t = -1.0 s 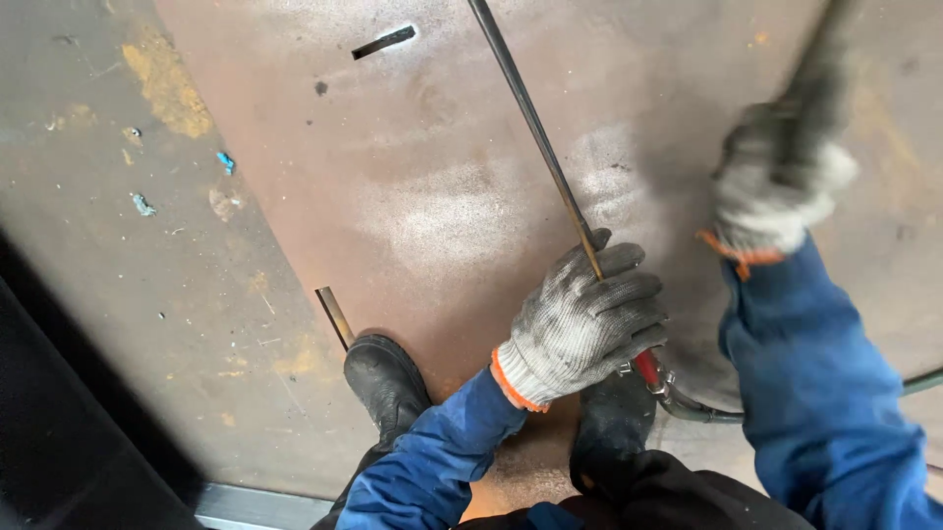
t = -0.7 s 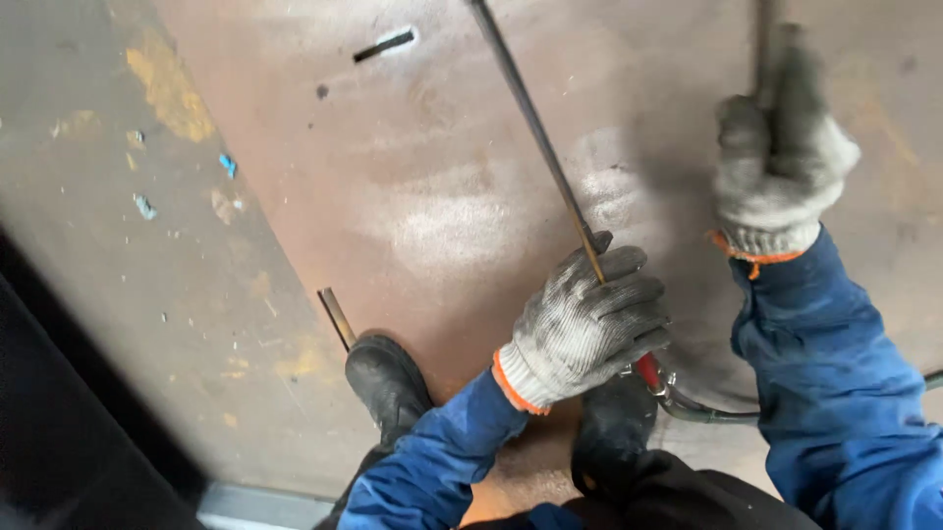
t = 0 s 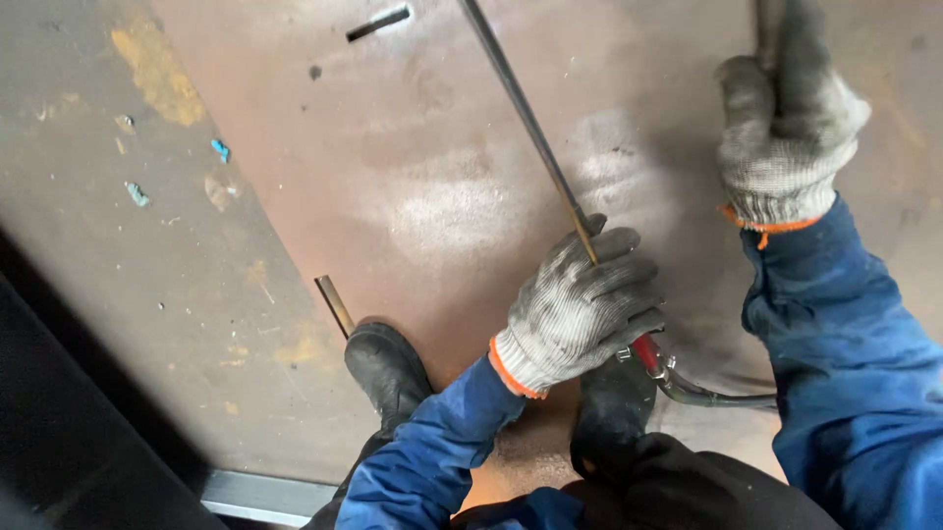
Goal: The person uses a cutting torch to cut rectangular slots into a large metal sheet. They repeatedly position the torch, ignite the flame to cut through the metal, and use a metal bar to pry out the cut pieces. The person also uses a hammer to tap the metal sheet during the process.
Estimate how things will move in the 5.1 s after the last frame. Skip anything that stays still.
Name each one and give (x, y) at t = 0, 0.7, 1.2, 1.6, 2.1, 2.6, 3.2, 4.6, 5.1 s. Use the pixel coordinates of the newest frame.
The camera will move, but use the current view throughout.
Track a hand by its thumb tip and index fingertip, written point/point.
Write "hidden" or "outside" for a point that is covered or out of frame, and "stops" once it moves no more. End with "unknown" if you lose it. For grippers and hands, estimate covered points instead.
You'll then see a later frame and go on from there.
cutting torch with red handle: (588, 247) (634, 224) (702, 175) (710, 164) (703, 164) (706, 164) (706, 163) (714, 163) (714, 162)
metal chipping hammer: (766, 22) (862, 140) (930, 155) stops
left hand: (647, 343)/(656, 316) (687, 307)/(695, 276) (764, 263)/(763, 221) (767, 250)/(772, 209) (757, 248)/(759, 211) (763, 246)/(765, 202) (762, 244)/(768, 201) stops
right hand: (742, 79)/(759, 16) (780, 249)/(814, 214) (713, 327)/(721, 293) (725, 310)/(720, 289) stops

